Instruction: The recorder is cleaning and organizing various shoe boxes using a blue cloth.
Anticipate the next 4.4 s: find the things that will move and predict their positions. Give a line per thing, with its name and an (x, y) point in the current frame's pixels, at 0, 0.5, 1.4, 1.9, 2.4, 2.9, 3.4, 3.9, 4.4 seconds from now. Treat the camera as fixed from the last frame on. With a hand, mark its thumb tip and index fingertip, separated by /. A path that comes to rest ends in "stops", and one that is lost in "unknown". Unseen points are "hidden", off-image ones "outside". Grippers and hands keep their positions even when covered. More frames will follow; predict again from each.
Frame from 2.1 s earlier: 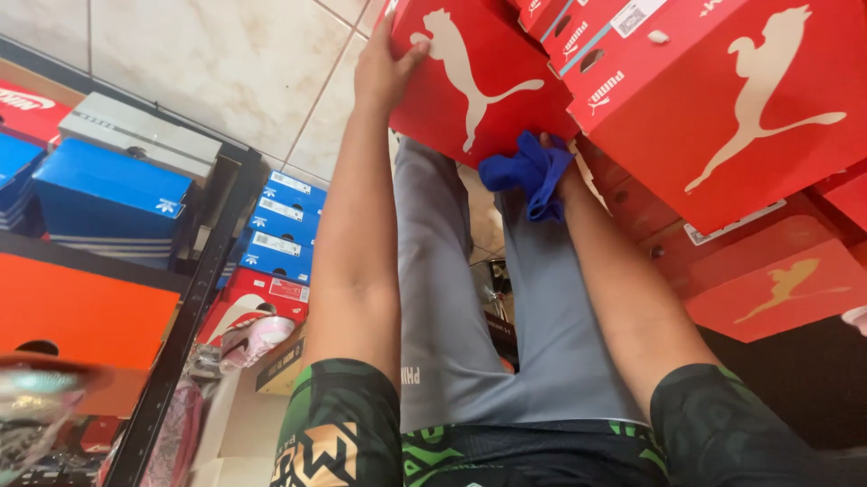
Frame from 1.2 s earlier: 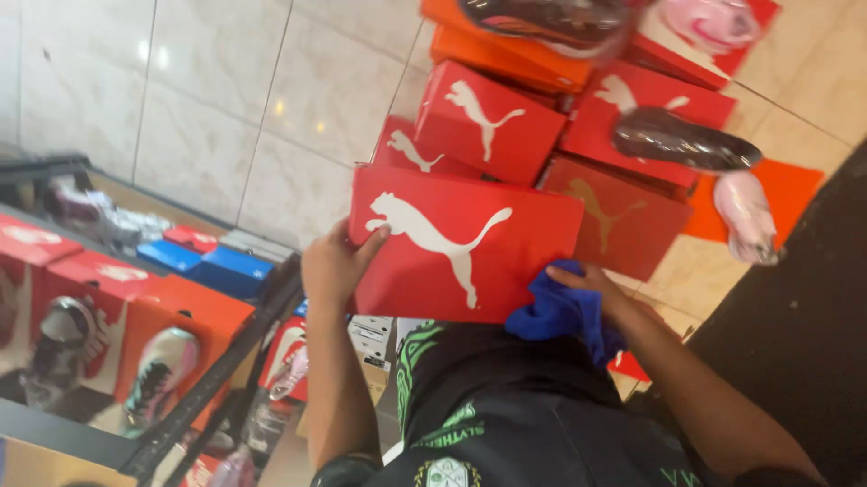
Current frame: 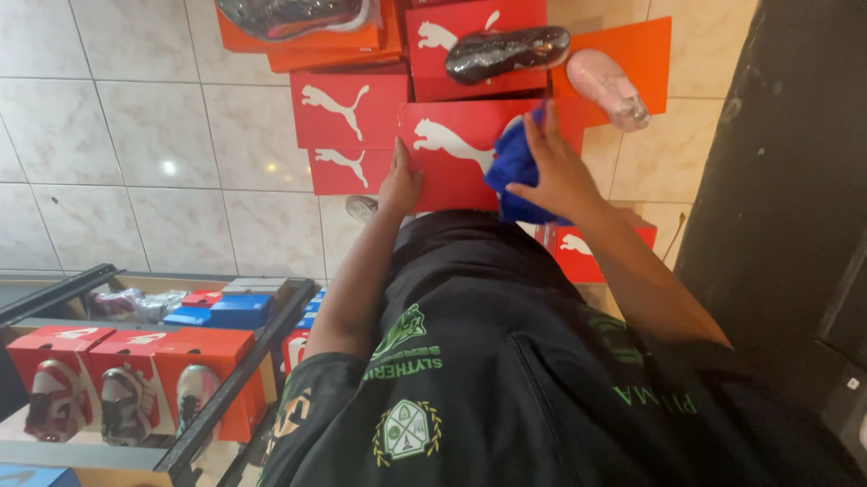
blue cloth: (522, 169) (494, 140) (466, 145) (440, 143) (434, 150) (430, 144) (428, 134) (445, 117) (507, 120)
left hand: (419, 176)/(395, 140) (419, 177)/(395, 140) (401, 166)/(395, 141) (393, 169)/(398, 155) (389, 168)/(389, 152) (382, 163)/(388, 149) (387, 142)/(394, 138) (398, 154)/(398, 140) (412, 160)/(400, 137)
right hand: (509, 184)/(530, 112) (478, 154)/(484, 120) (454, 177)/(443, 151) (429, 170)/(419, 137) (427, 181)/(417, 153) (419, 175)/(412, 146) (413, 162)/(411, 130) (428, 142)/(429, 108) (485, 138)/(486, 107)

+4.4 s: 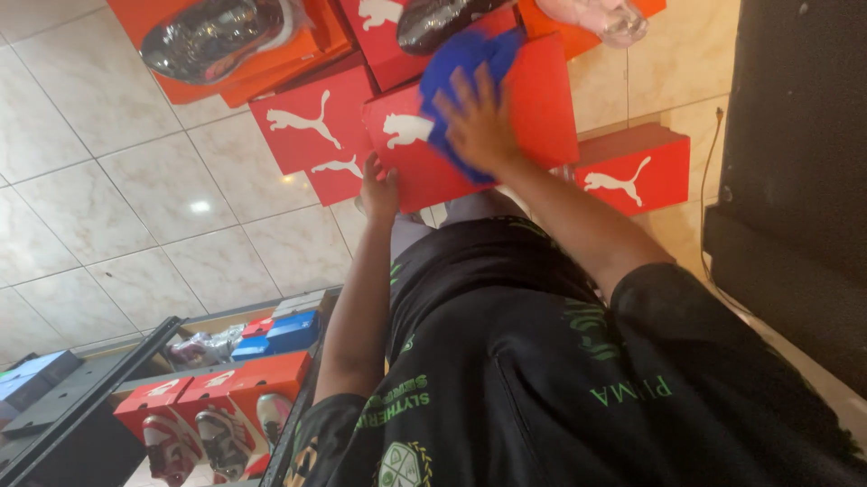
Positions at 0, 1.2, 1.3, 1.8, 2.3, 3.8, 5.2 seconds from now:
blue cloth: (467, 97) (473, 118) (519, 100) (511, 106) (473, 121) (415, 81) (531, 82)
left hand: (394, 168)/(373, 149) (390, 163)/(380, 151) (390, 163)/(381, 151) (390, 164)/(381, 152) (391, 165)/(380, 153) (345, 170)/(349, 158) (365, 151)/(345, 129)
right hand: (452, 125)/(440, 94) (472, 153)/(455, 125) (499, 139)/(488, 105) (494, 145)/(483, 112) (465, 159)/(449, 129) (397, 109)/(393, 66) (505, 94)/(528, 56)

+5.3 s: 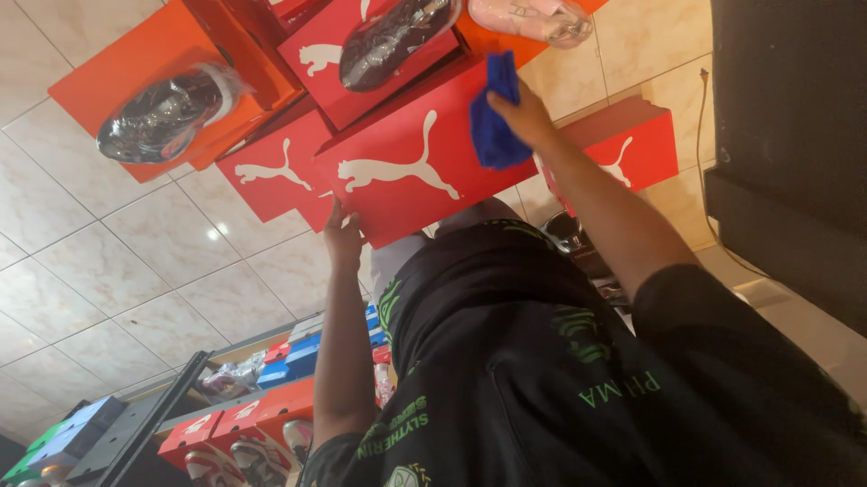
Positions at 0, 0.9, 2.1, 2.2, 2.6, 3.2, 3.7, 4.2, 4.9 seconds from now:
blue cloth: (499, 116) (529, 134) (526, 133) (534, 165) (547, 133) (353, 186) (382, 170) (383, 151) (371, 204)
left hand: (357, 212)/(335, 195) (361, 207)/(339, 189) (363, 210)/(341, 190) (363, 212)/(341, 192) (363, 215)/(342, 195) (363, 237)/(362, 221) (344, 236)/(334, 212) (328, 231)/(331, 215) (327, 215)/(307, 198)
right hand: (482, 99)/(497, 77) (509, 123)/(512, 114) (501, 127)/(509, 109) (514, 153)/(522, 137) (552, 114)/(562, 112) (370, 236)/(344, 202) (361, 211)/(353, 169) (351, 183)/(359, 138) (373, 242)/(356, 207)

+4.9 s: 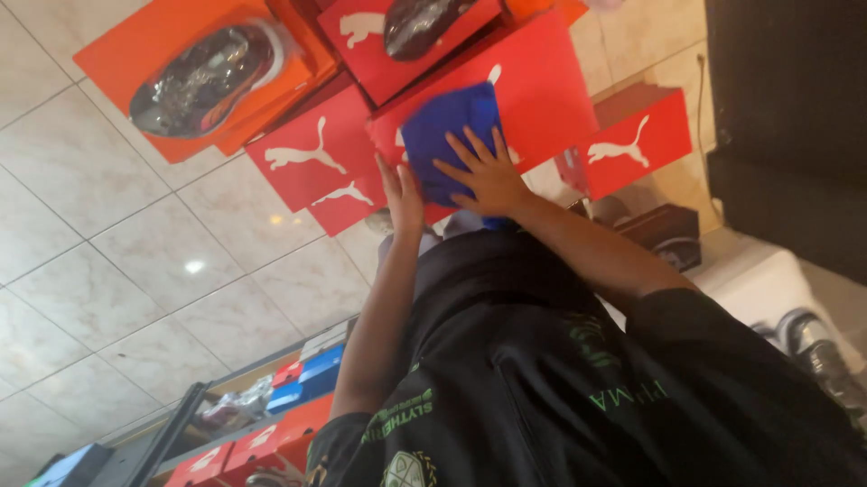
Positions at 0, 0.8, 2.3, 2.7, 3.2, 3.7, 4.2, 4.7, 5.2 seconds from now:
blue cloth: (454, 146) (467, 76) (422, 125) (468, 91) (386, 150) (488, 73) (460, 107) (442, 116) (426, 128)
left hand: (403, 163)/(377, 149) (405, 183)/(377, 182) (402, 190)/(372, 186) (402, 191)/(372, 187) (404, 186)/(378, 187) (402, 187)/(372, 184) (401, 190)/(372, 187) (400, 183)/(372, 174) (487, 169)/(454, 147)
right hand: (453, 188)/(438, 150) (456, 109)/(461, 65) (410, 156)/(398, 125) (449, 126)/(439, 94) (371, 169)/(371, 150) (467, 112)/(455, 78) (440, 138)/(454, 103) (448, 180)/(424, 134) (479, 92)/(464, 72)

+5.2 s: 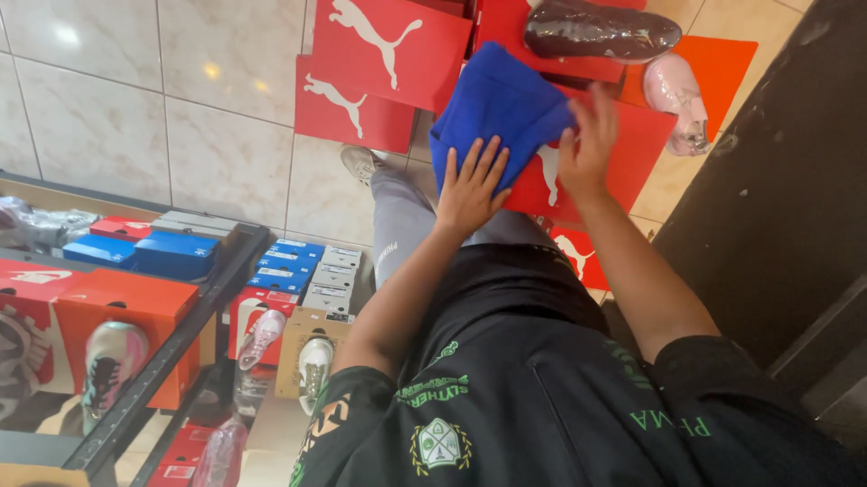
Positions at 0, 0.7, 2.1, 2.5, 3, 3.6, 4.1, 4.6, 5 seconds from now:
blue cloth: (496, 115) (452, 134) (423, 173) (536, 116) (605, 232) (624, 241) (658, 251) (656, 247) (567, 228)
left hand: (510, 188)/(504, 149) (467, 148)/(465, 136) (426, 178)/(427, 178) (536, 163)/(532, 147) (646, 171)/(672, 140) (649, 160)/(683, 130) (671, 162)/(706, 146) (682, 167)/(716, 154) (686, 167)/(720, 153)
right hand: (565, 127)/(569, 102) (564, 117)/(592, 80) (547, 132)/(574, 96) (612, 165)/(623, 131) (596, 254)/(599, 247) (612, 254)/(630, 253) (676, 257)/(664, 236) (668, 253)/(656, 236) (583, 227)/(570, 215)

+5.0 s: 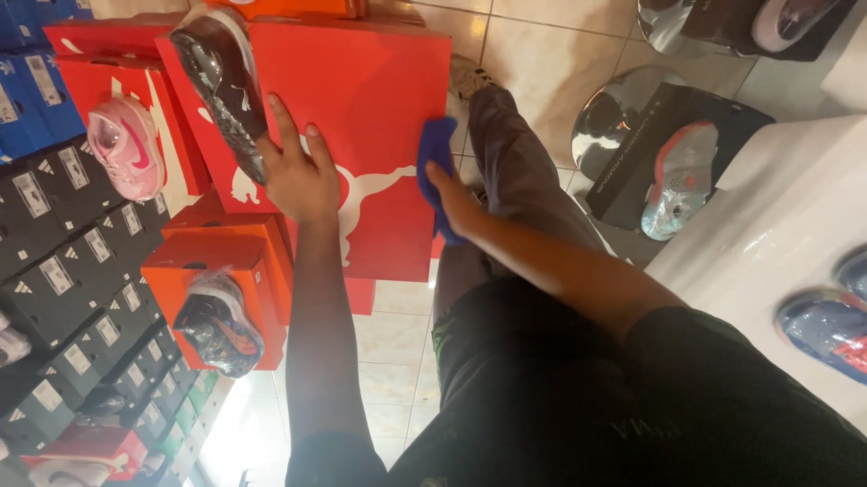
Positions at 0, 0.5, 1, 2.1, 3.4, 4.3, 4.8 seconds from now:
red Puma shoe box: (352, 152) (352, 152) (352, 152) (352, 152) (352, 152) (368, 114) (338, 211)
blue cloth: (438, 173) (429, 202) (433, 107) (406, 251) (337, 108) (430, 151) (231, 269)
left hand: (306, 128)/(273, 101) (296, 125)/(264, 101) (290, 124)/(255, 101) (283, 133)/(247, 118) (274, 245)/(266, 231) (254, 296)/(241, 274) (231, 416)/(232, 365)
right hand: (432, 161)/(426, 159) (424, 191)/(422, 209) (419, 80)/(421, 88) (391, 232)/(397, 221) (306, 180)/(264, 127) (411, 98)/(390, 106) (246, 322)/(214, 275)

